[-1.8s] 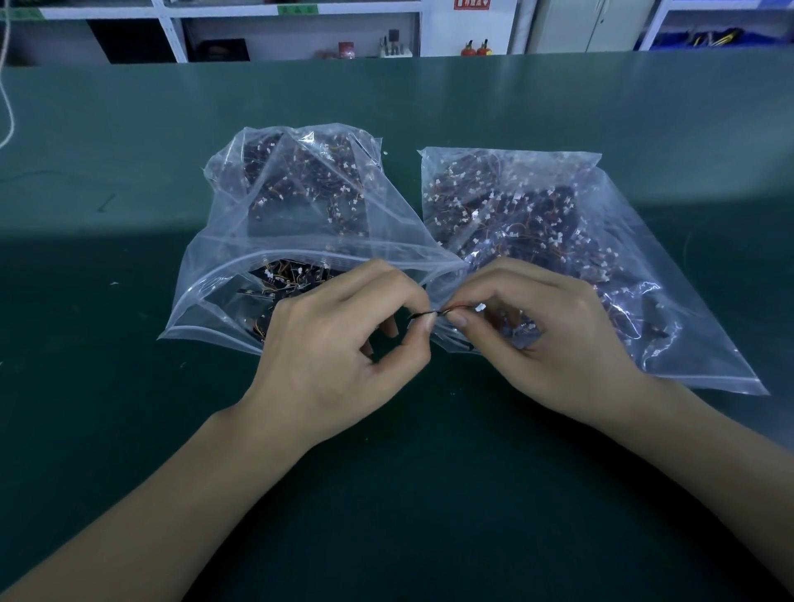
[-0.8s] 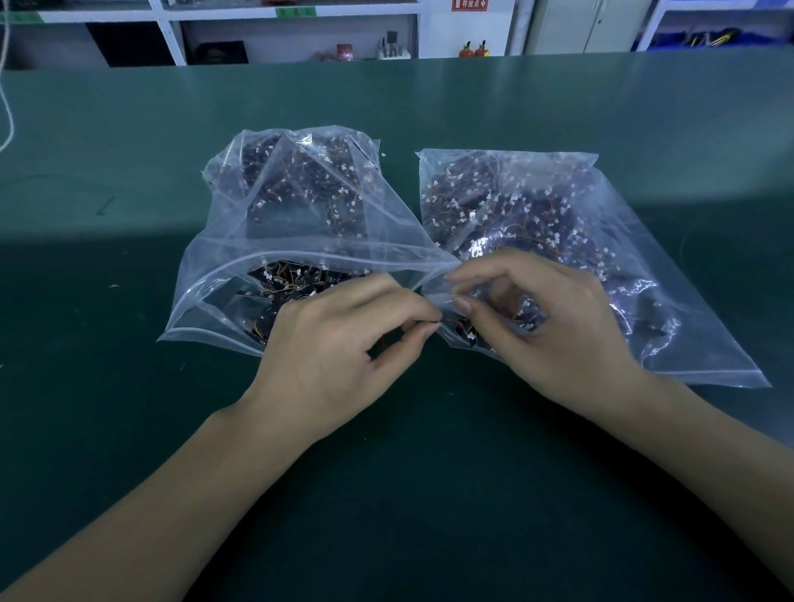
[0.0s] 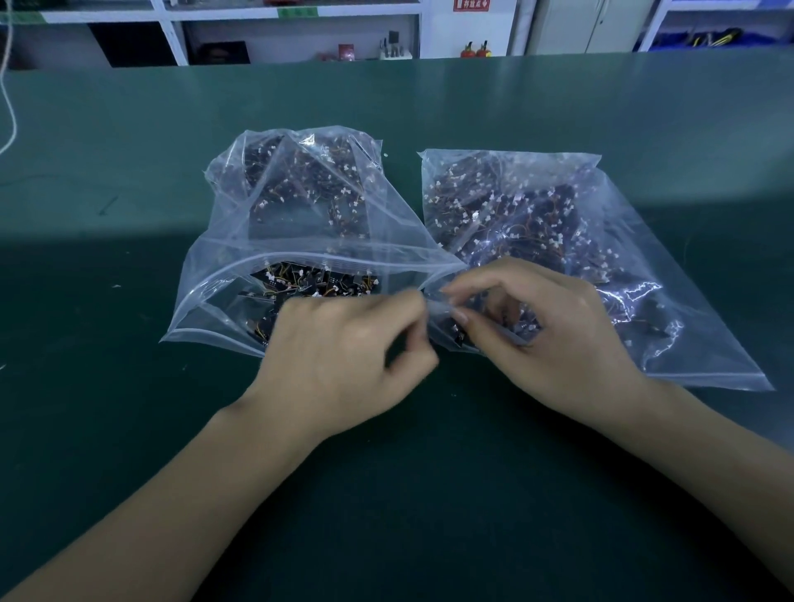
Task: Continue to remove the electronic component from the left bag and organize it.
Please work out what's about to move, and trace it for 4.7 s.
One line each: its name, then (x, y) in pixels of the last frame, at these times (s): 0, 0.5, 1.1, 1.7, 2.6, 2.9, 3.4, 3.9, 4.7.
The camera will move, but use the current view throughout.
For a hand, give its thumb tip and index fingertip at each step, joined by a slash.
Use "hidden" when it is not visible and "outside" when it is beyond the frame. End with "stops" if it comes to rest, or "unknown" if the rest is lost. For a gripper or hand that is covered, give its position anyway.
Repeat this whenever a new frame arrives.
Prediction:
small black wired component with white connector: hidden hidden (373, 302) (406, 293) (433, 302) (436, 304) (438, 308) (439, 310) (434, 289)
left hand: (408, 320)/(403, 336) (390, 308)/(379, 307) (378, 300)/(365, 305) (397, 286)/(399, 238) (419, 293)/(402, 300) (417, 295)/(401, 301) (419, 298)/(405, 305) (421, 303)/(405, 306) (404, 284)/(412, 284)
right hand: (466, 309)/(454, 291) (467, 310)/(454, 290) (464, 312)/(454, 301) (454, 314)/(448, 278) (467, 301)/(466, 299) (463, 303)/(465, 299) (462, 312)/(464, 308) (461, 312)/(464, 309) (486, 310)/(470, 265)

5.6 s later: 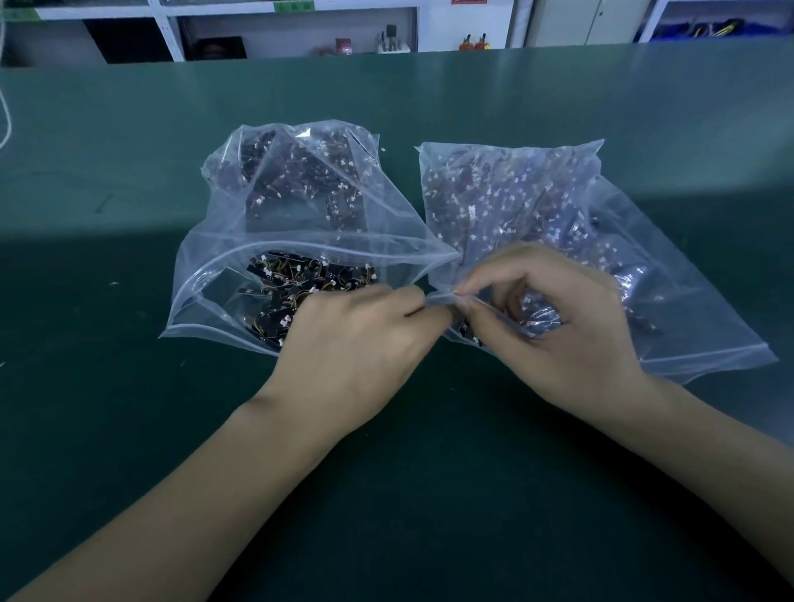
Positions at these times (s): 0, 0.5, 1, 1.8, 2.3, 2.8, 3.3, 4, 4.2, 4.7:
small black wired component with white connector: hidden hidden (383, 307) (383, 288) (437, 291) (430, 301) (431, 299) (420, 300) hidden hidden
left hand: (412, 315)/(417, 323) (424, 305)/(388, 350) (389, 311)/(397, 301) (386, 284)/(375, 285) (406, 289)/(416, 270) (407, 290)/(414, 293) (405, 289)/(415, 292) (391, 270)/(418, 266) (413, 291)/(427, 288) (413, 357)/(414, 353)
right hand: (466, 296)/(462, 289) (473, 311)/(457, 302) (481, 314)/(460, 306) (444, 320)/(441, 283) (455, 295)/(448, 294) (450, 305)/(442, 305) (450, 301)/(446, 306) (485, 293)/(473, 257) (479, 297)/(467, 270) (468, 312)/(450, 280)

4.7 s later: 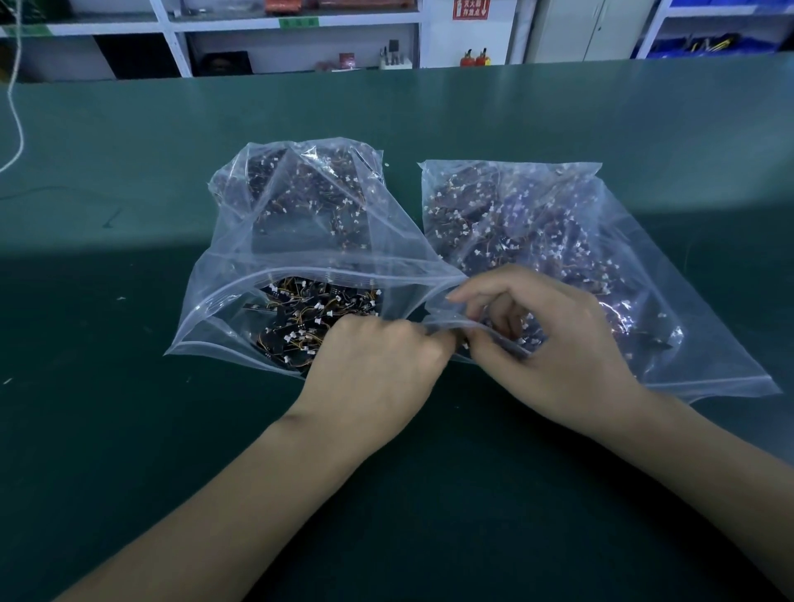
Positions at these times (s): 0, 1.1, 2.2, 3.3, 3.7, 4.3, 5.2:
small black wired component with white connector: hidden hidden (450, 314) (443, 323) (435, 306) (450, 323) hidden
left hand: (417, 373)/(418, 370) (347, 287)/(341, 301) (426, 316)/(414, 297) (413, 310)/(410, 319) (406, 299)/(408, 302) (415, 321)/(429, 323) (448, 333)/(426, 353)
right hand: (472, 330)/(454, 299) (476, 338)/(453, 309) (466, 319)/(463, 314) (459, 325)/(461, 328) (451, 341)/(458, 311) (484, 316)/(478, 309) (470, 322)/(468, 316)

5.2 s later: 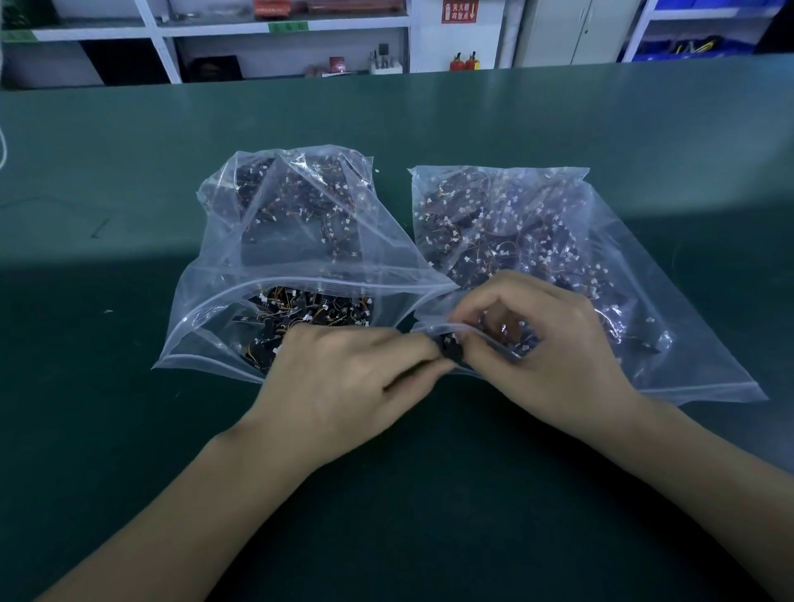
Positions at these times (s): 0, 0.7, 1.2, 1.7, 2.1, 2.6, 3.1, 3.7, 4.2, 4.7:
small black wired component with white connector: hidden hidden (412, 330) (436, 324) (433, 332) (432, 333) (433, 334) (431, 329) (420, 346) (443, 350)
left hand: (439, 343)/(417, 363) (373, 322)/(362, 334) (396, 308)/(388, 315) (401, 317)/(403, 301) (410, 321)/(406, 323) (406, 317)/(402, 327) (407, 321)/(404, 332) (401, 315)/(403, 319) (383, 321)/(386, 342) (409, 331)/(409, 336)
right hand: (461, 331)/(459, 325) (467, 332)/(459, 323) (443, 355)/(442, 310) (457, 322)/(454, 325) (452, 330)/(446, 325) (454, 328)/(458, 325) (452, 329)/(460, 328) (448, 341)/(449, 319) (471, 369)/(449, 332) (476, 322)/(453, 303)

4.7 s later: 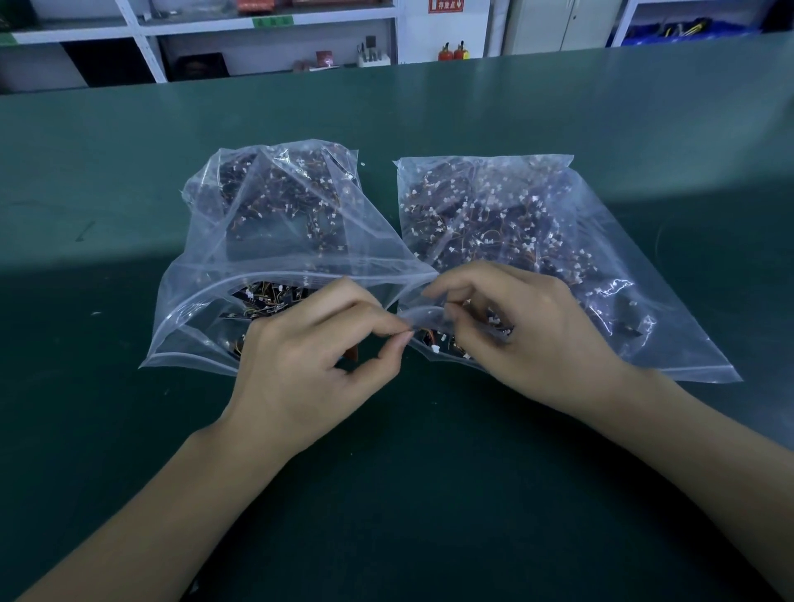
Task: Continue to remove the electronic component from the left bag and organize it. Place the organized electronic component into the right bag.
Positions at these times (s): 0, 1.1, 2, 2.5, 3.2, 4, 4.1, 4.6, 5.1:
small black wired component with white connector: hidden hidden (414, 336) (415, 313) (418, 323) (423, 313) (425, 312) (427, 328) (437, 333)
left hand: (391, 320)/(392, 326) (348, 308)/(330, 293) (386, 314)/(392, 321) (392, 312)/(390, 314) (385, 321)/(384, 335) (384, 306)/(384, 307) (385, 305)/(382, 304) (379, 308)/(387, 315) (391, 309)/(388, 338)
right hand: (459, 309)/(435, 292) (458, 317)/(441, 304) (425, 333)/(423, 323) (442, 306)/(443, 312) (434, 316)/(438, 318) (435, 315)/(439, 309) (425, 333)/(433, 303) (462, 317)/(443, 290) (459, 313)/(443, 292)

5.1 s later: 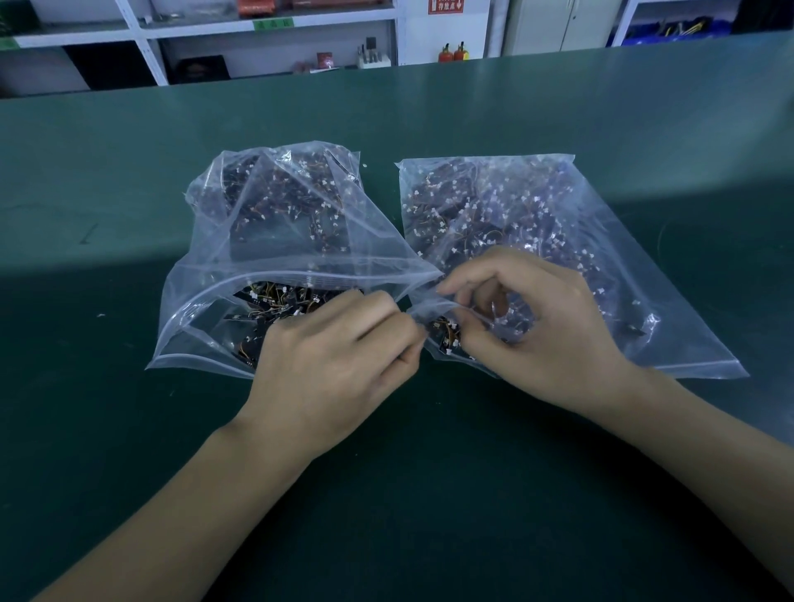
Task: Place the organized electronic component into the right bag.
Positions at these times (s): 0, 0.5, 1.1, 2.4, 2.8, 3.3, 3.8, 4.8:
small black wired component with white connector: hidden hidden hidden (425, 323) (433, 312) (439, 304) (440, 308) (435, 314)
left hand: (394, 310)/(391, 339) (418, 325)/(387, 362) (318, 300)/(303, 301) (408, 317)/(388, 318) (388, 308)/(381, 311) (381, 305)/(382, 308) (387, 312)/(385, 313) (387, 311)/(383, 318)
right hand: (462, 313)/(446, 292) (456, 323)/(437, 300) (456, 335)/(435, 308) (439, 318)/(431, 315) (442, 314)/(431, 304) (449, 303)/(448, 296) (444, 312)/(446, 306) (438, 315)/(442, 314)

